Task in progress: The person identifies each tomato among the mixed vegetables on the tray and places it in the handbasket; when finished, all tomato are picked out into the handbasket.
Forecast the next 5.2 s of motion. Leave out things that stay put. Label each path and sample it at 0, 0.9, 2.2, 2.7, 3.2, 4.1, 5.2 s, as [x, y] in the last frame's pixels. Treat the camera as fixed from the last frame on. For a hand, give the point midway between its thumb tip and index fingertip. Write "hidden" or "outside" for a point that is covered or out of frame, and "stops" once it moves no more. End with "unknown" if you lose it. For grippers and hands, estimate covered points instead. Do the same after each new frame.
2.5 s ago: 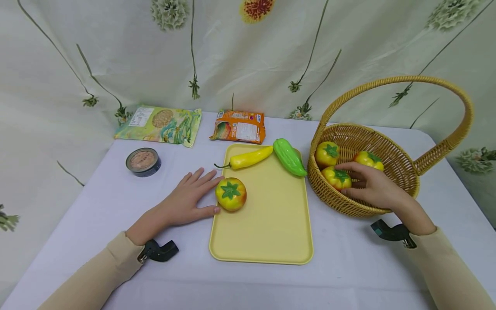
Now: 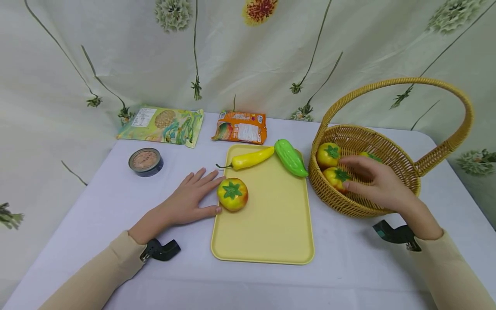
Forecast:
right hand: [329, 173] [274, 179] [225, 197] stops

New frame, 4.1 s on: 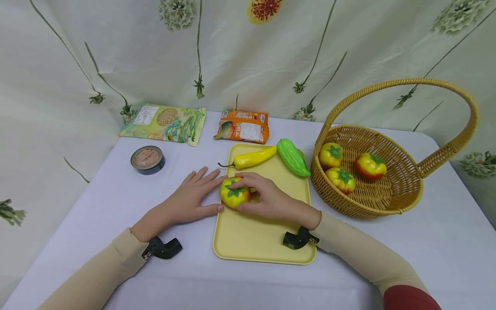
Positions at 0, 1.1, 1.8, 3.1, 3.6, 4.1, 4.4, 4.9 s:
yellow-red tomato with green top: [235, 193] [235, 192] [241, 190] [339, 167] [358, 164] [366, 161] [366, 162] [362, 165]
right hand: [225, 198] [225, 196] [231, 193] [330, 173] [349, 165] [357, 161] stops

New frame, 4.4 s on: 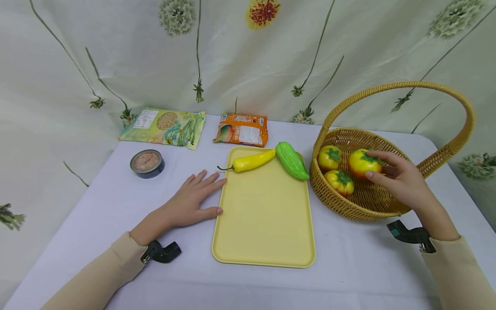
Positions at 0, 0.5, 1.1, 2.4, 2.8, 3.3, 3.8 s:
yellow-red tomato with green top: [364, 164] [361, 167] [359, 171] [356, 173] [355, 170] [356, 171] hidden
right hand: [357, 163] [353, 165] [349, 169] stops

